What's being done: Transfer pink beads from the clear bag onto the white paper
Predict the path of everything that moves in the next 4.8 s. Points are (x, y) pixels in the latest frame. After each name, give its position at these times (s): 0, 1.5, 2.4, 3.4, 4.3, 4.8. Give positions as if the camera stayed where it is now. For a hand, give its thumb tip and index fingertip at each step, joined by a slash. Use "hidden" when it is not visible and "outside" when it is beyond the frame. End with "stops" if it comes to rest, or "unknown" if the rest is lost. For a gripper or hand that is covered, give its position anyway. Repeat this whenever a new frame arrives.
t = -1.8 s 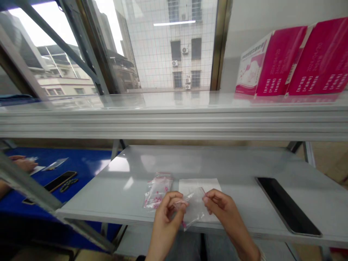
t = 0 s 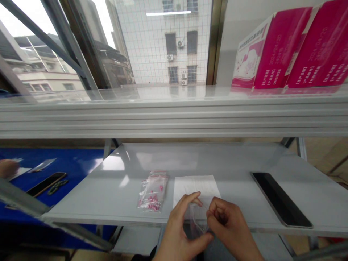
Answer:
small clear zip bag: (198, 221) (202, 183) (200, 188) (223, 208) (243, 214) (233, 196)
left hand: (203, 235)/(201, 196) (203, 192)/(205, 177) (205, 192)/(201, 176) (216, 201)/(216, 209) (230, 195)/(232, 201) (214, 186)/(216, 187)
right hand: (209, 217)/(213, 223) (204, 195)/(209, 179) (219, 192)/(216, 180) (222, 209)/(221, 208) (245, 200)/(244, 203) (240, 181)/(237, 184)

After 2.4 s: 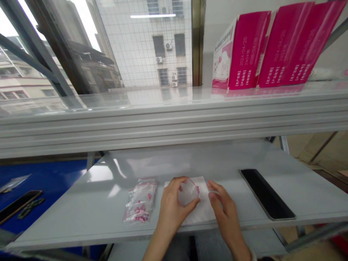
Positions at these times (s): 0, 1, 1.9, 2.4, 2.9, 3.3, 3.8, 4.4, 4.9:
small clear zip bag: (188, 193) (208, 213) (228, 216) (220, 198) stops
small clear zip bag: hidden (141, 200) (141, 200) (141, 200) (141, 200) (141, 201) (168, 215) (187, 232) (185, 234)
left hand: (194, 196)/(189, 180) (203, 206)/(204, 214) (218, 197)/(220, 203) (202, 189)/(205, 190) (137, 208)/(138, 199) (138, 205)/(141, 203) (151, 215)/(159, 219) (191, 235)/(184, 255) (181, 228)/(181, 244)
right hand: (208, 195)/(205, 183) (209, 214)/(209, 212) (232, 201)/(232, 203) (228, 181)/(226, 184) (168, 213)/(154, 198) (158, 207)/(153, 195) (183, 206)/(186, 214) (176, 259)/(191, 249) (188, 228)/(198, 238)

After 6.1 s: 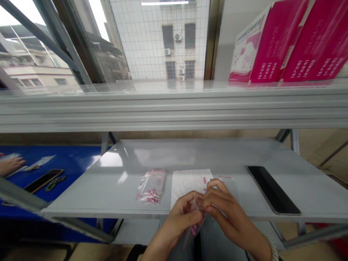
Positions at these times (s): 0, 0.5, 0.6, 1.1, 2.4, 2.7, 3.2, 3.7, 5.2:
small clear zip bag: (195, 217) (191, 175) (193, 173) (199, 176) (179, 202) (181, 202) (186, 204) (196, 201) (228, 211)
left hand: (202, 214)/(206, 207) (198, 182)/(196, 173) (196, 182)/(197, 172) (194, 179)/(199, 173) (187, 200)/(185, 194) (190, 199)/(189, 195) (192, 202)/(192, 197) (205, 214)/(191, 182) (216, 196)/(218, 204)
right hand: (205, 208)/(207, 218) (212, 185)/(207, 175) (207, 186)/(208, 174) (199, 190)/(208, 174) (212, 170)/(208, 173) (213, 170)/(210, 171) (207, 171)/(203, 174) (200, 198)/(200, 205) (231, 200)/(232, 206)

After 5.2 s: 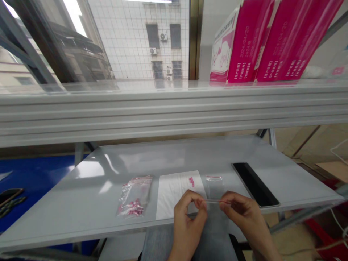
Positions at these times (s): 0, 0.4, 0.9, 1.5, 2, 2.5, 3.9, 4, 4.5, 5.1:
small clear zip bag: (214, 215) (219, 193) (218, 190) stops
small clear zip bag: (135, 196) (135, 196) (135, 196) (137, 197) (167, 204) (179, 217) (177, 212) (177, 215) (176, 203) (182, 183)
left hand: (202, 200)/(204, 209) (209, 182)/(211, 183) (145, 202)/(145, 197) (129, 208)/(133, 205) (151, 206)/(152, 204) (183, 219)/(178, 232) (184, 223)/(191, 210) (185, 221)/(192, 210) (185, 204)/(186, 193) (185, 192)/(187, 179)
right hand: (218, 202)/(219, 208) (225, 180)/(223, 182) (209, 176)/(204, 173) (154, 201)/(148, 189) (180, 207)/(185, 213) (174, 228)/(184, 229) (186, 219)/(182, 226) (187, 216)/(183, 225) (198, 198)/(194, 184) (197, 190)/(192, 195)

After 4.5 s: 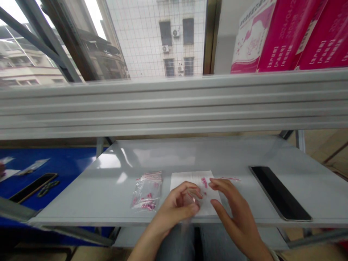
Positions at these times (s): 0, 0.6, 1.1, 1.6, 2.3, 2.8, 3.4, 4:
small clear zip bag: (190, 203) (194, 182) (195, 181) (196, 179) (200, 199) (210, 234) (227, 251) (234, 245)
left hand: (199, 206)/(200, 193) (198, 192)/(199, 178) (198, 191)/(199, 178) (197, 190)/(199, 176) (205, 206)/(200, 185) (206, 223)/(203, 227) (220, 237)/(218, 246) (223, 227)/(219, 232)
right hand: (213, 200)/(208, 185) (209, 190)/(204, 195) (205, 188)/(202, 188) (205, 187)/(202, 188) (203, 200)/(202, 199) (210, 227)/(213, 240) (224, 240)/(225, 245) (247, 231)/(243, 240)

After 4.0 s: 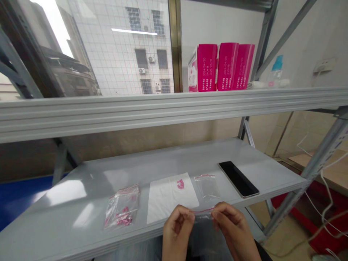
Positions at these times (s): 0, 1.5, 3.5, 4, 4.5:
small clear zip bag: (203, 223) (209, 206) (205, 186) stops
small clear zip bag: (122, 207) (122, 207) (166, 223) (172, 227) (171, 218)
left hand: (193, 211)/(193, 221) (203, 185)/(209, 197) unknown
right hand: (212, 210)/(213, 221) (212, 190)/(209, 193) (172, 220)/(181, 229) (170, 224)/(176, 233) (175, 217)/(183, 222)

